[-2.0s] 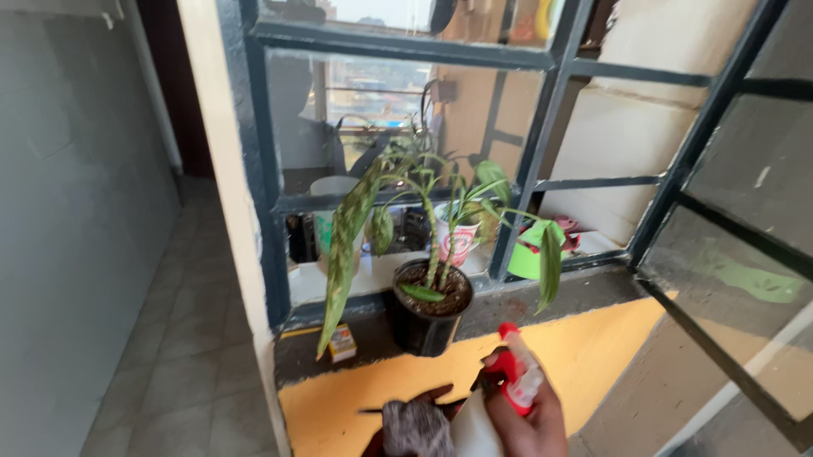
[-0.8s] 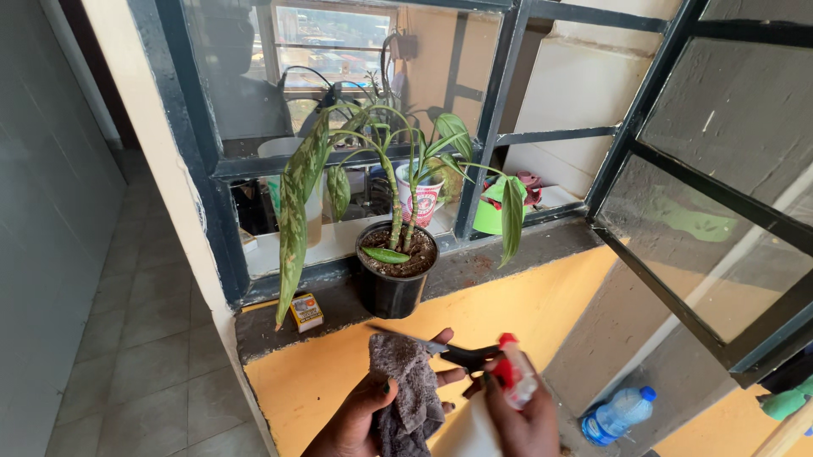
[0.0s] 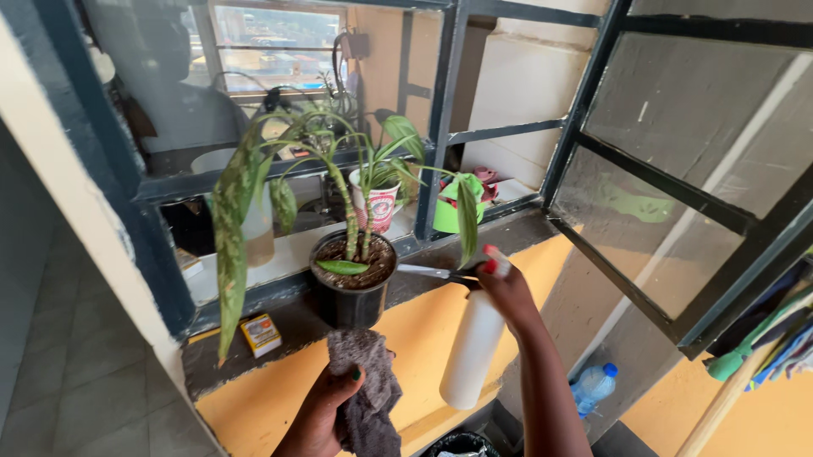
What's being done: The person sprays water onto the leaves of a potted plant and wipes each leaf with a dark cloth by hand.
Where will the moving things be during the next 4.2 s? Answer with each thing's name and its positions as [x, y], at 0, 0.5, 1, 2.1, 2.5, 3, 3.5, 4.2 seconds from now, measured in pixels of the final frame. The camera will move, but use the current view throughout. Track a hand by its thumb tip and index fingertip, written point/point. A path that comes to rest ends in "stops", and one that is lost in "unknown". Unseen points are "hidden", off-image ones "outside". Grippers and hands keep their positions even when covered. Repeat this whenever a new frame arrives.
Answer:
white spray bottle with red trigger: [478, 334] [468, 307] [481, 336] [419, 400] [399, 415] [407, 423] stops
dark grey cloth: [366, 390] [346, 391] [341, 401] [251, 383] [217, 374] [240, 331] [242, 322] [223, 353]
scissors with red and black handles: [451, 275] [435, 265] [446, 270] stops
left hand: [357, 371]/[369, 344] [332, 370]/[346, 347] [319, 376]/[338, 351] [225, 366]/[224, 337] [182, 356]/[163, 344] [234, 331]/[195, 301] [235, 321]/[215, 297] [337, 269]/[339, 256]
right hand: [481, 273]/[478, 270] [452, 249]/[453, 248] [490, 275]/[489, 273] [419, 343]/[410, 330] [412, 368]/[397, 343] [415, 377]/[403, 349] [415, 382]/[405, 361] [420, 388]/[409, 366]

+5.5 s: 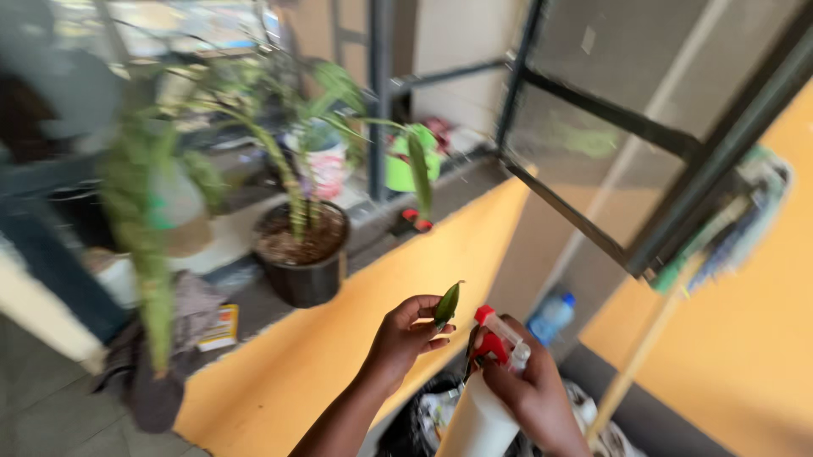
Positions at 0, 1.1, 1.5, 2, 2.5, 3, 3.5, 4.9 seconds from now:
white spray bottle with red trigger: [483, 406] outside [449, 370] [415, 356] [422, 315] [404, 315] [391, 308] [418, 289]
left hand: [444, 318]/[447, 305] [470, 352]/[473, 352] [447, 429]/[454, 346] [367, 344]/[358, 301] [246, 207]/[270, 189] [233, 207]/[273, 189] [222, 205]/[270, 186] [233, 168]/[277, 169]
right hand: [488, 369]/[479, 330] [590, 427]/[595, 386] [466, 330]/[460, 304] [409, 314]/[399, 272] [379, 266]/[368, 253] [358, 275]/[330, 239] [347, 268]/[330, 248] [379, 238]/[379, 242]

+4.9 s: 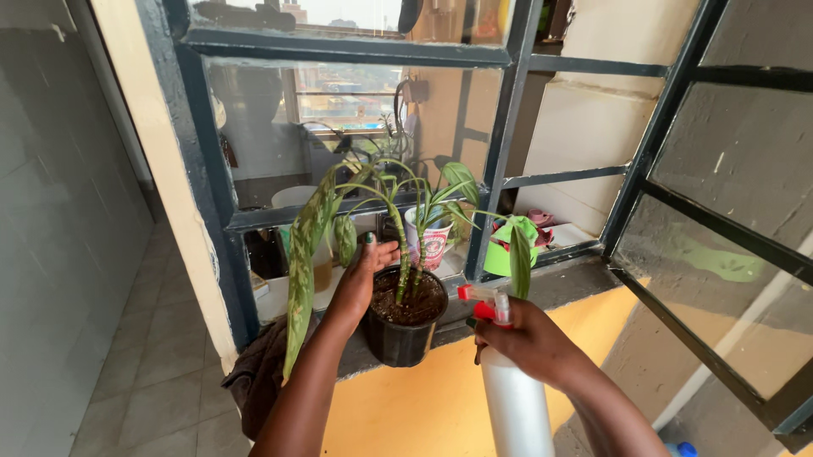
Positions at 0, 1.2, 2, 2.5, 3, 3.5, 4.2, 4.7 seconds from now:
white spray bottle with red trigger: [512, 391] [493, 393] [509, 395] [506, 398] [503, 403] [504, 397] [512, 396] [505, 398]
left hand: [367, 240]/[397, 244] [363, 234]/[398, 239] [363, 235]/[391, 240] [361, 237]/[387, 240] [363, 238]/[386, 239] [390, 281]/[368, 254] [427, 324]/[358, 267] [425, 327]/[355, 268]
right hand: [479, 327]/[478, 330] [461, 340]/[452, 329] [474, 329]/[473, 326] [473, 332]/[476, 321] [465, 337]/[474, 331] [472, 330]/[473, 305] [474, 337]/[468, 334] [466, 336]/[461, 339]

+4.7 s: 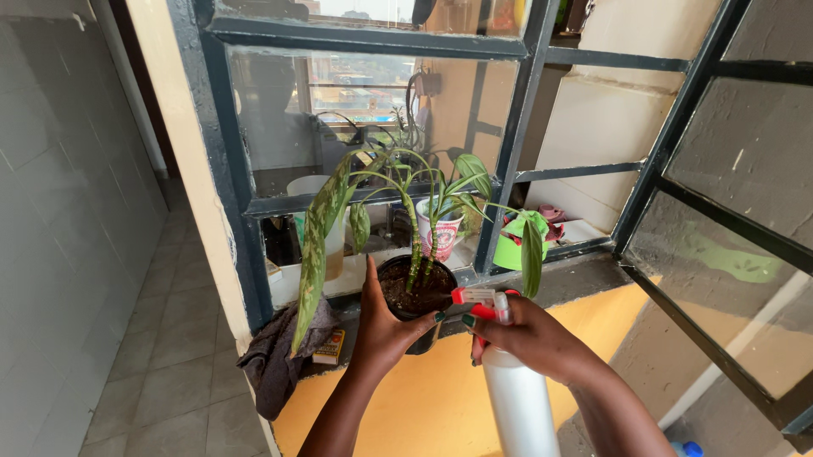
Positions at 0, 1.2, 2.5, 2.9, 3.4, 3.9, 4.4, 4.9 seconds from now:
white spray bottle with red trigger: [514, 387] [522, 394] [531, 406] [531, 404] [529, 405] [511, 400] [502, 396] [502, 393]
right hand: [477, 326]/[472, 329] [475, 329]/[483, 346] [494, 343]/[499, 351] [495, 341]/[493, 337] [492, 343]/[491, 348] [478, 342]/[472, 337] [471, 340]/[465, 327] [471, 335]/[468, 332]

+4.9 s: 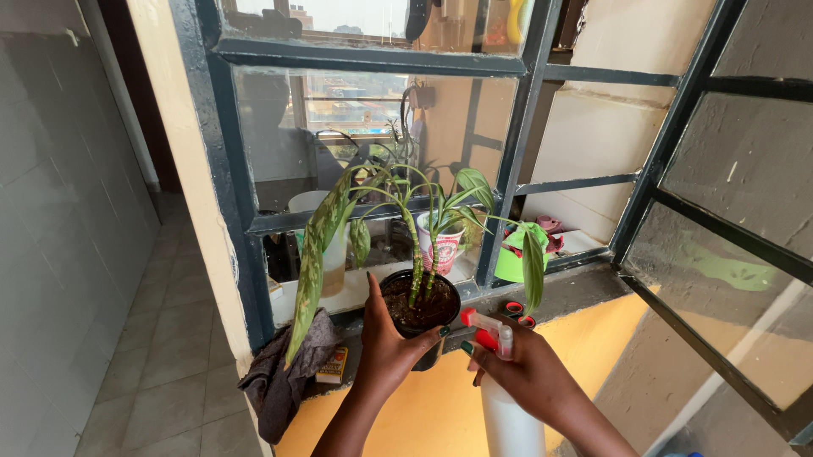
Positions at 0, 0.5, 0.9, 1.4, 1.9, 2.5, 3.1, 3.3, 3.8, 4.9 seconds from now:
white spray bottle with red trigger: [511, 410] [513, 408] [515, 411] [525, 414] [505, 404] [496, 408] [494, 397] [494, 390] [488, 386] [450, 363]
left hand: [439, 331]/[368, 275] [440, 333]/[368, 277] [439, 334]/[369, 276] [430, 258]/[407, 234] [413, 246]/[423, 239] [417, 237]/[428, 235] [407, 224]/[416, 212] [407, 218]/[417, 209] [406, 206]/[417, 203] [398, 213]/[394, 199]
right hand: [477, 350]/[474, 347] [479, 345]/[480, 340] [484, 347]/[483, 329] [503, 346]/[505, 316] [479, 331]/[485, 318] [464, 340]/[465, 328] [472, 325]/[476, 311] [473, 313]/[483, 306] [467, 306]/[476, 293] [435, 301]/[448, 300]

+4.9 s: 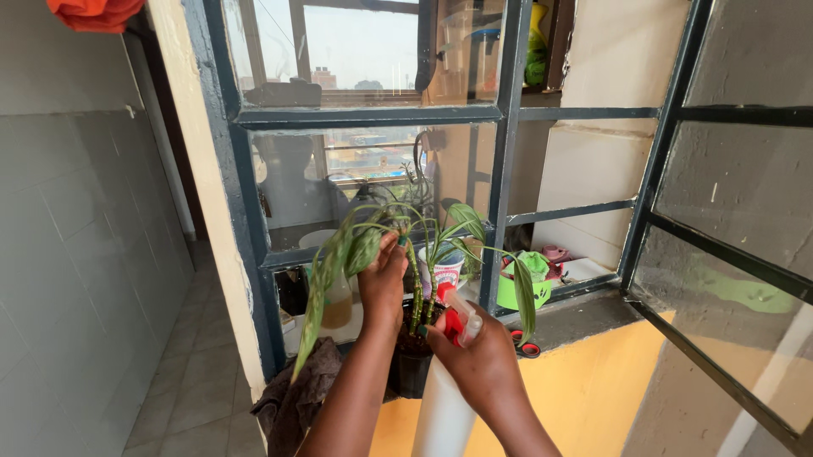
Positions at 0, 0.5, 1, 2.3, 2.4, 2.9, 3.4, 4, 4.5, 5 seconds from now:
white spray bottle with red trigger: [447, 394] [439, 392] [437, 386] [428, 348] [430, 346] [459, 340] [463, 332] [460, 338] [457, 337] [441, 325]
left hand: [399, 251]/[396, 239] [400, 249]/[400, 240] [392, 232]/[403, 231] [371, 157]/[392, 150] [375, 156]/[396, 151] [392, 176]/[406, 149] [393, 152]/[412, 154] [393, 165]/[408, 162] [394, 163]/[409, 164] [386, 162]/[382, 158]
right hand: [432, 333]/[444, 332] [427, 327]/[443, 325] [423, 321]/[438, 315] [422, 268]/[433, 259] [422, 263]/[431, 263] [441, 255]/[456, 242] [441, 249]/[456, 233] [442, 251]/[453, 234] [434, 245]/[443, 238] [421, 233]/[433, 225]

